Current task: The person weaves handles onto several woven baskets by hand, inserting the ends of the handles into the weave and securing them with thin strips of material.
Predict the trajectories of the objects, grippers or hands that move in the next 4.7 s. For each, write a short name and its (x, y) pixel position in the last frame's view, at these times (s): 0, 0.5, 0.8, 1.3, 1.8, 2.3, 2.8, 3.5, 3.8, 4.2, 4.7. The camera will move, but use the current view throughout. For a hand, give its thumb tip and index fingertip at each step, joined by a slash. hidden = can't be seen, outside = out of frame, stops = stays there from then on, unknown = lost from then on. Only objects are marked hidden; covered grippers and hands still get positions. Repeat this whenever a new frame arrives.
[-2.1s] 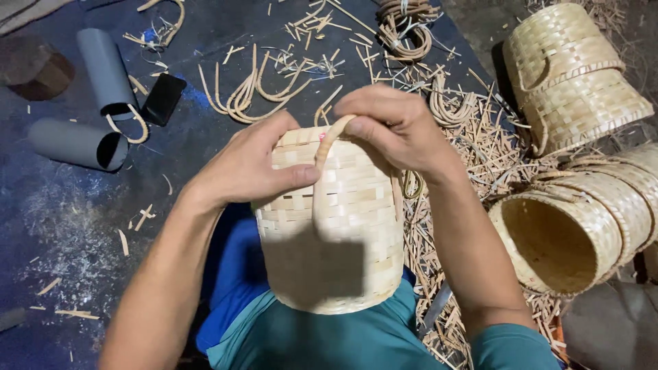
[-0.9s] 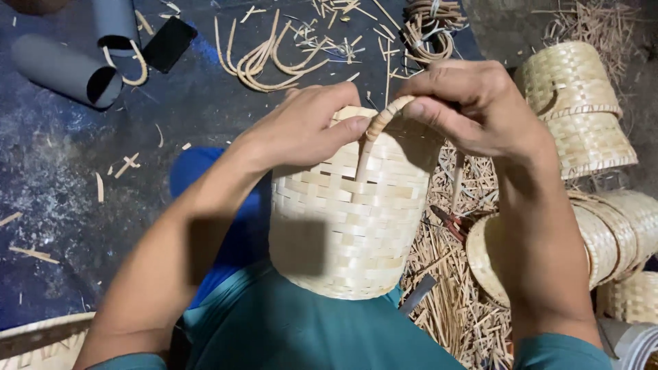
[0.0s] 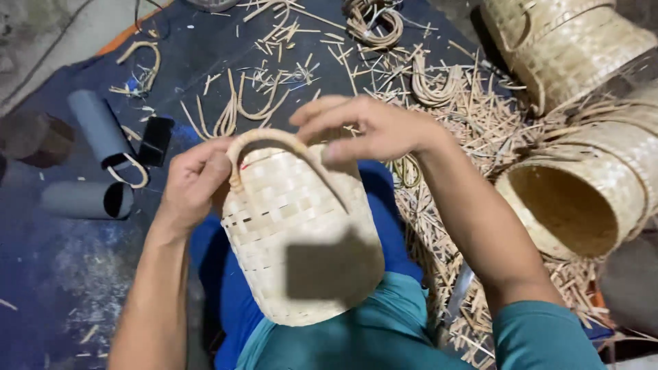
woven bamboo basket: (300, 231) (306, 231) (315, 230) (301, 246) (290, 249) (288, 240) (321, 232) (303, 243) (293, 248) (294, 242) (288, 243)
curved rattan handle: (267, 135) (258, 145) (271, 138) (248, 154) (240, 164) (255, 154) (262, 158) (276, 157) (278, 156) (281, 153) (279, 163)
left hand: (230, 156)/(247, 147) (221, 159)/(240, 158) (230, 153)/(258, 155) (229, 142)/(273, 160) (228, 149)/(271, 170) (234, 137)/(263, 166) (243, 143)/(269, 168) (266, 216)/(272, 153) (276, 212)/(279, 146) (278, 204)/(277, 150) (282, 213)/(270, 158)
right hand: (325, 160)/(297, 139) (313, 202)/(284, 151) (298, 165)/(304, 138) (259, 160)/(268, 147) (244, 166)/(249, 150) (264, 160)/(270, 155) (268, 165)/(299, 160) (295, 165)/(297, 146) (282, 159)/(273, 152) (284, 145)/(280, 142) (284, 160)/(280, 156)

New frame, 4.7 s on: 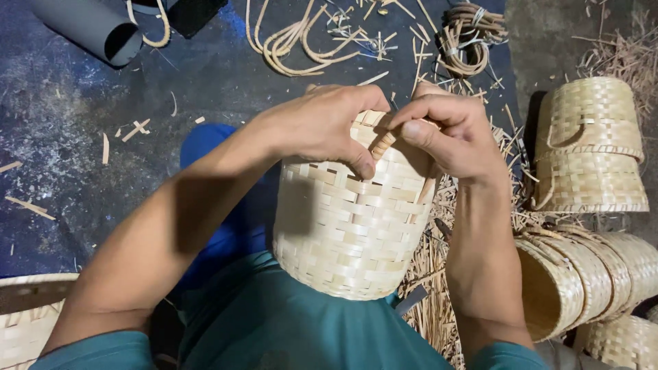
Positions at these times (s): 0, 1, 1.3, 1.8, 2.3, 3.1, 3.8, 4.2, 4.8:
woven bamboo basket: (352, 208) (384, 210) (391, 205) (395, 204) (406, 207) (411, 204) (417, 160) (457, 203) (450, 212)
curved rattan handle: (395, 129) (413, 126) (414, 116) (398, 109) (393, 116) (391, 125) (362, 118) (394, 167) (401, 188)
left hand: (367, 178)/(383, 118) (363, 174)/(380, 123) (361, 167)/(375, 114) (357, 171)/(366, 116) (412, 267)/(414, 236) (410, 260)/(406, 230) (365, 133)/(356, 93) (402, 185)/(383, 160) (421, 190)/(383, 196)
right hand: (406, 131)/(398, 123) (422, 142)/(446, 160) (429, 137)/(440, 155) (407, 128)/(415, 125) (401, 133)/(412, 128) (403, 153)/(413, 151) (478, 189)/(478, 159) (517, 227)/(509, 196) (503, 213)/(495, 186)

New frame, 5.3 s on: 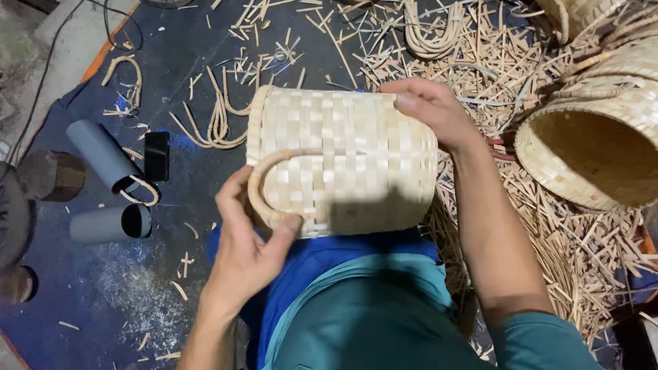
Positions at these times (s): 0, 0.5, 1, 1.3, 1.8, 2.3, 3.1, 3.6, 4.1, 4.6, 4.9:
woven bamboo basket: (341, 162) (341, 165) (339, 165) (337, 167) (337, 168) (344, 174) (330, 169) (332, 163) (338, 156) stops
curved rattan handle: (254, 185) (255, 185) (254, 188) (254, 194) (254, 194) (267, 201) (254, 205) (253, 194) (254, 171) (248, 173) (248, 174)
left hand: (293, 215)/(246, 173) (303, 220)/(244, 172) (308, 225)/(282, 206) (307, 235)/(278, 217) (301, 233)/(278, 217) (298, 243)/(278, 212) (272, 193)/(254, 194) (269, 178)/(258, 182) (270, 165)/(246, 170) (261, 168)/(241, 170) (274, 185)/(260, 198)
right hand: (399, 104)/(383, 94) (392, 100)/(379, 92) (390, 102)/(376, 93) (386, 103)/(372, 93) (376, 97)/(365, 90) (391, 106)/(375, 97) (383, 104)/(369, 90) (383, 92)/(368, 84) (389, 77)/(377, 76) (386, 80)/(373, 76) (388, 75)/(374, 73)

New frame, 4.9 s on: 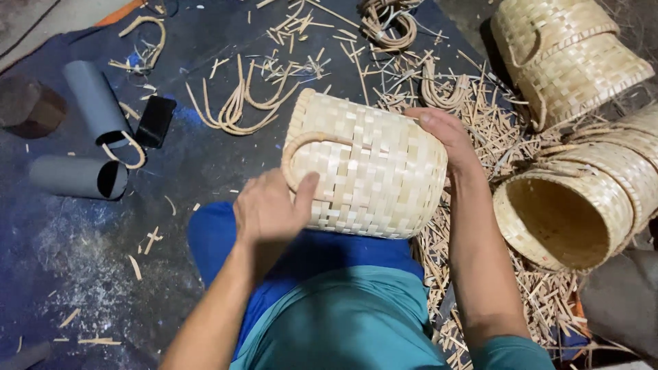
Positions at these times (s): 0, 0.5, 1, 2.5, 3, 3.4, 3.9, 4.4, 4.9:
woven bamboo basket: (365, 166) (367, 167) (351, 167) (355, 161) (356, 161) (356, 162) (355, 161) (352, 159) (349, 153)
curved rattan handle: (287, 159) (290, 158) (277, 185) (276, 146) (281, 138) (280, 142) (277, 147) (275, 148) (272, 136)
left hand: (311, 177)/(286, 186) (302, 165)/(294, 184) (262, 135)/(287, 140) (314, 192)/(321, 170) (316, 181)/(320, 161) (316, 185)/(321, 165) (315, 188)/(319, 168) (315, 192)/(319, 172) (311, 180)/(315, 162)
right hand: (423, 119)/(408, 114) (424, 119)/(410, 113) (411, 122)/(395, 113) (348, 227)/(343, 197) (344, 194)/(361, 144) (346, 197)/(361, 148) (346, 195)/(362, 152) (344, 192)/(364, 155) (345, 217)/(343, 197)

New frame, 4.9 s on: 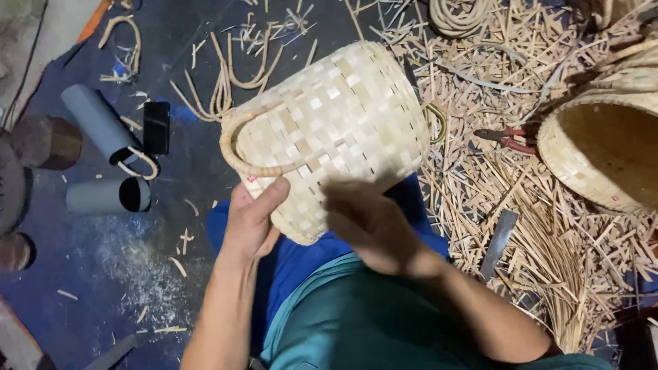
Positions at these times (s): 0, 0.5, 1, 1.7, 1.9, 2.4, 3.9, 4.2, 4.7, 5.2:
woven bamboo basket: (324, 136) (321, 145) (329, 143) (333, 147) (329, 148) (327, 147) (328, 136) (357, 140) (347, 162) (137, 236)
curved rattan handle: (227, 149) (225, 164) (232, 167) (241, 171) (239, 175) (237, 177) (232, 165) (279, 198) (279, 239) (169, 312)
left hand: (283, 184)/(290, 157) (282, 197)/(290, 171) (293, 200)/(298, 173) (297, 204)/(308, 171) (296, 206)/(305, 172) (293, 211)/(309, 178) (295, 199)/(302, 166) (328, 232)/(324, 199) (210, 163)/(277, 155) (75, 254)/(89, 229)
right hand: (330, 216)/(325, 192) (330, 233)/(317, 202) (335, 231)/(322, 211) (337, 203)/(335, 152) (336, 201)/(330, 155) (336, 200)/(329, 154) (342, 228)/(329, 203) (424, 199)/(436, 176) (405, 163)/(446, 98) (389, 130)/(397, 116)

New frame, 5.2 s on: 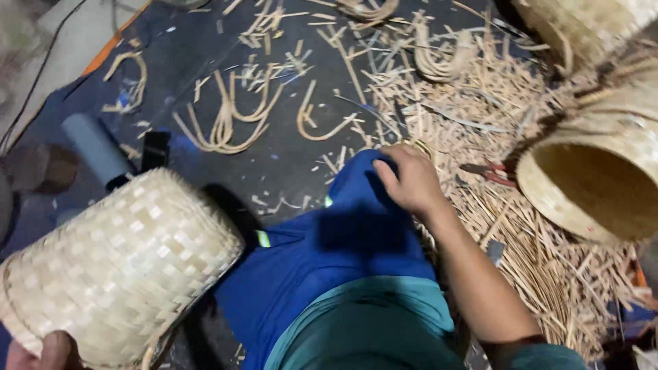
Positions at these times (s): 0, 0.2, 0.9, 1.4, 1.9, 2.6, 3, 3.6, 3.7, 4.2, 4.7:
woven bamboo basket: (121, 272) (108, 306) (139, 347) (156, 328) (194, 322) (210, 316) (211, 315) (287, 267) (299, 271) (311, 251) (308, 240)
curved rattan handle: (150, 355) outside outside hidden hidden hidden hidden hidden hidden hidden hidden
curved rattan handle: (309, 136) (309, 136) (326, 155) (212, 229) (216, 234) (243, 270) (251, 285) (313, 226) (249, 226) (217, 208) (213, 193)
left hand: (54, 292)/(70, 265) (59, 322)/(70, 292) outside outside outside (104, 314)/(119, 325) (113, 296)/(117, 318) (224, 221)/(223, 219) (244, 211)/(237, 208) (271, 187)/(278, 173) (278, 193)/(265, 170)
right hand: (373, 167)/(380, 155) (330, 162)/(335, 154) (343, 179)/(338, 167) (236, 250)/(203, 197) (265, 305)/(221, 240) (298, 322)/(267, 276) (315, 326)/(290, 285) (393, 143)/(346, 142) (341, 142)/(297, 133) (297, 156)/(286, 147) (294, 138)/(288, 138)

